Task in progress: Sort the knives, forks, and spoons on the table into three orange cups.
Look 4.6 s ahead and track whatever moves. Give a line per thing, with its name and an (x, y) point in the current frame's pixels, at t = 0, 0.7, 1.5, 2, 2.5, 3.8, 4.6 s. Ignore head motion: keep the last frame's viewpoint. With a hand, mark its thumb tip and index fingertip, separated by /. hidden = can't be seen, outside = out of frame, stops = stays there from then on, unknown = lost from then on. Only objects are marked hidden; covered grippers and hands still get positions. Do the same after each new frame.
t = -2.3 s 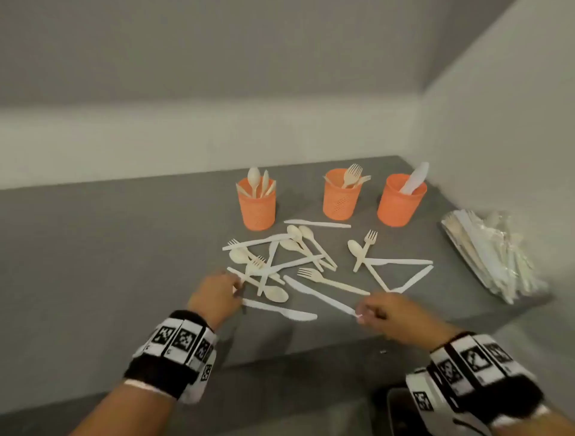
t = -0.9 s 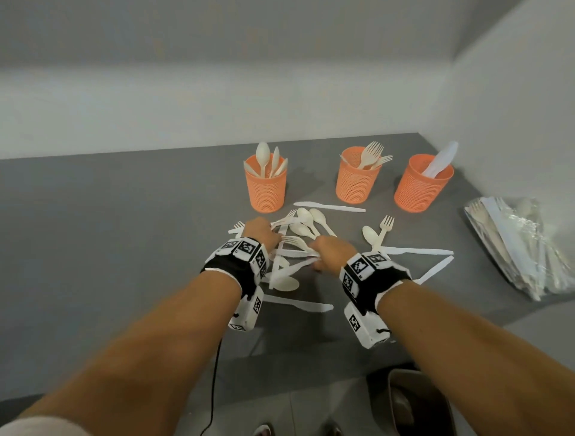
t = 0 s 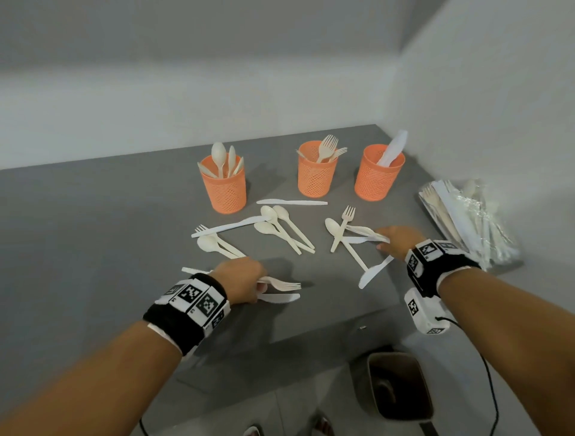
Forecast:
white plastic knife: (272, 298) (309, 268) (299, 255) (290, 225) (302, 210) hidden hidden
white plastic knife: (363, 239) (364, 251) (348, 217) (323, 167) (320, 155) (417, 71) hidden
white plastic knife: (376, 271) (377, 258) (352, 218) (322, 152) (329, 131) (421, 83) hidden
cream plastic fork: (367, 233) (370, 249) (356, 212) hidden hidden hidden hidden
cream plastic fork: (277, 284) (307, 265) (298, 250) (283, 177) (301, 163) (293, 167) (308, 164)
left hand: (256, 293)/(259, 285) (296, 277)/(293, 255) (286, 257)/(277, 250) (312, 176)/(309, 192) (315, 160)/(326, 174) (305, 149)/(318, 155) (321, 162)/(331, 153)
right hand: (379, 245)/(375, 242) (380, 269)/(384, 264) (343, 227)/(340, 228) (318, 187)/(313, 181) (316, 166)/(307, 163) (405, 89)/(407, 87) (392, 102)/(396, 94)

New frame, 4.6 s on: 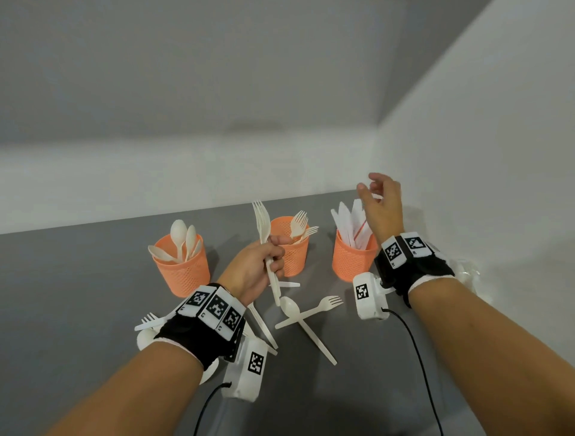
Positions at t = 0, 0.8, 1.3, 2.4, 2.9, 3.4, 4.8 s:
white plastic knife: (153, 323) (153, 323) (153, 323) (153, 323) (175, 347) (151, 356) (190, 339)
cream plastic fork: (309, 312) (309, 312) (309, 312) (281, 289) (269, 304) (256, 306) hidden
cream plastic fork: (152, 320) (152, 320) (152, 320) (165, 346) (179, 365) (181, 355) (145, 311)
cream plastic fork: (268, 252) (276, 229) (279, 220) hidden hidden hidden hidden
cream plastic spoon: (156, 395) (156, 395) (156, 395) (153, 338) (178, 376) (164, 367) hidden
cream plastic spoon: (147, 339) (147, 339) (147, 339) (157, 366) (175, 370) (170, 353) hidden
cream plastic spoon: (238, 330) (238, 330) (238, 330) (238, 330) (238, 330) (245, 320) hidden
cream plastic spoon: (306, 328) (306, 328) (306, 328) (259, 310) (247, 316) (246, 311) hidden

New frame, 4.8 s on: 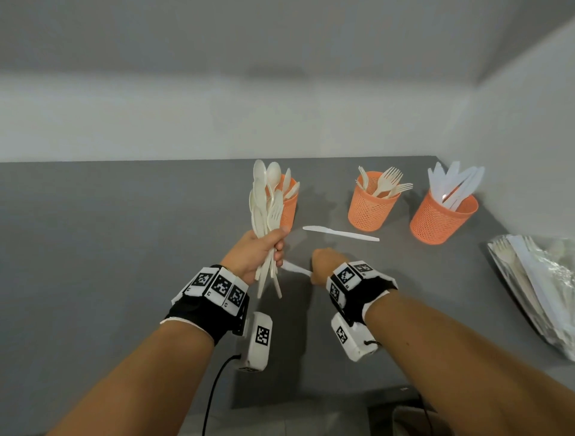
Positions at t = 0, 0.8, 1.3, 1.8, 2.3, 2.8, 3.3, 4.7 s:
white plastic knife: (341, 234) (341, 234) (333, 233) (430, 187) (444, 170) hidden hidden hidden
white plastic knife: (297, 269) (324, 261) (333, 239) (419, 187) (434, 185) hidden hidden hidden
cream plastic fork: (270, 236) (275, 233) (297, 233) (319, 232) (342, 232) (341, 223) (351, 178) hidden
left hand: (290, 228)/(283, 236) (296, 223)/(291, 232) (312, 222)/(316, 230) (358, 210)/(366, 223) (358, 206)/(372, 214) (348, 194)/(356, 224) (331, 208)/(334, 216) (338, 190)/(336, 192)
right hand: (315, 275)/(316, 270) (350, 265)/(347, 261) (350, 251)/(349, 243) (424, 195)/(416, 192) (444, 180)/(456, 164) (358, 194)/(355, 200) (332, 173)/(334, 179) (328, 146)/(316, 141)

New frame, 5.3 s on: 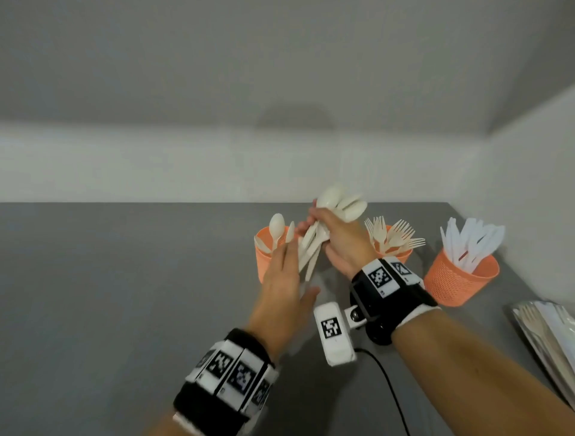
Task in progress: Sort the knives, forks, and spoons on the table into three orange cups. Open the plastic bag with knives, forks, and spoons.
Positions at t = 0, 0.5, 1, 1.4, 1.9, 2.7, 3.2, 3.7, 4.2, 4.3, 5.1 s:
clear zip bag of cutlery: (548, 342) (548, 342) (548, 342) (548, 342) (548, 342) hidden hidden hidden (405, 402) (413, 412) (422, 403)

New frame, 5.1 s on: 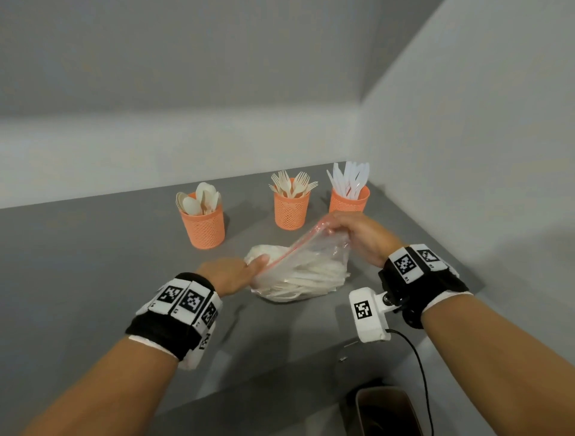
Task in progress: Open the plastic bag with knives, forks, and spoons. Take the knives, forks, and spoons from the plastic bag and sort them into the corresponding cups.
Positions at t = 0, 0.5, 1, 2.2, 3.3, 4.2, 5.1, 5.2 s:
clear zip bag of cutlery: (301, 265) (290, 270) (288, 263) (283, 271) (291, 273) stops
bunch of mixed plastic cutlery: hidden hidden hidden (278, 268) (297, 208) (247, 202) (281, 199) (281, 200)
left hand: (267, 252)/(253, 285) (242, 255)/(250, 241) (239, 269)/(237, 237) (261, 294)/(258, 237) (269, 211)/(264, 206) (269, 199)/(265, 196) (300, 206)/(301, 194) (301, 205)/(302, 192)
right hand: (324, 224)/(319, 232) (324, 277)/(327, 276) (336, 252)/(324, 247) (294, 291)/(291, 265) (278, 206)/(278, 203) (271, 183)/(267, 184) (291, 141)/(297, 147) (287, 152)/(292, 159)

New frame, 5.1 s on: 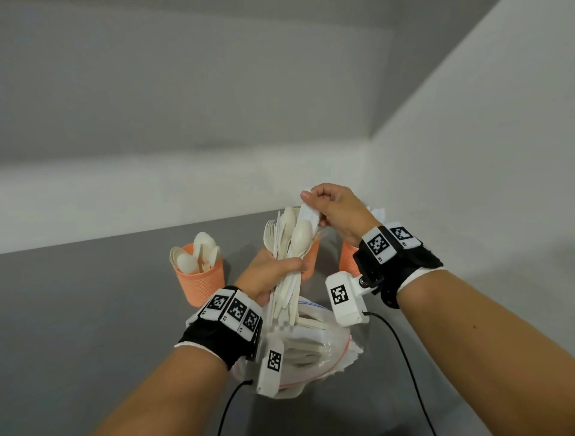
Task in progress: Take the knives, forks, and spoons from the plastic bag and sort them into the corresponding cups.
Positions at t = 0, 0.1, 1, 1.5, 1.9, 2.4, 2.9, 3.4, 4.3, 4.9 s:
bunch of mixed plastic cutlery: (287, 263) (288, 263) (286, 258) (279, 249) (274, 239) (276, 247) (269, 246) (274, 248) (271, 243) (270, 238)
white plastic knife: (308, 218) (306, 212) (389, 192) (390, 236) stops
white plastic knife: hidden hidden hidden hidden hidden hidden hidden hidden (311, 215) (332, 261)
left hand: (310, 271)/(311, 256) (311, 271)/(312, 252) (302, 249)/(304, 250) (297, 245)/(297, 239) (289, 231)/(293, 229) (286, 230)/(301, 232) (284, 226)/(290, 232) (285, 221)/(301, 227) (288, 232)/(293, 229) (285, 221)/(282, 224)
right hand: (300, 195)/(306, 201) (295, 207)/(300, 213) (381, 187)/(382, 194) (309, 227)/(305, 226) (275, 270)/(280, 238) (282, 270)/(266, 234) (284, 255)/(282, 243) (281, 255)/(281, 245) (297, 239)/(304, 243) (310, 277)/(309, 257)

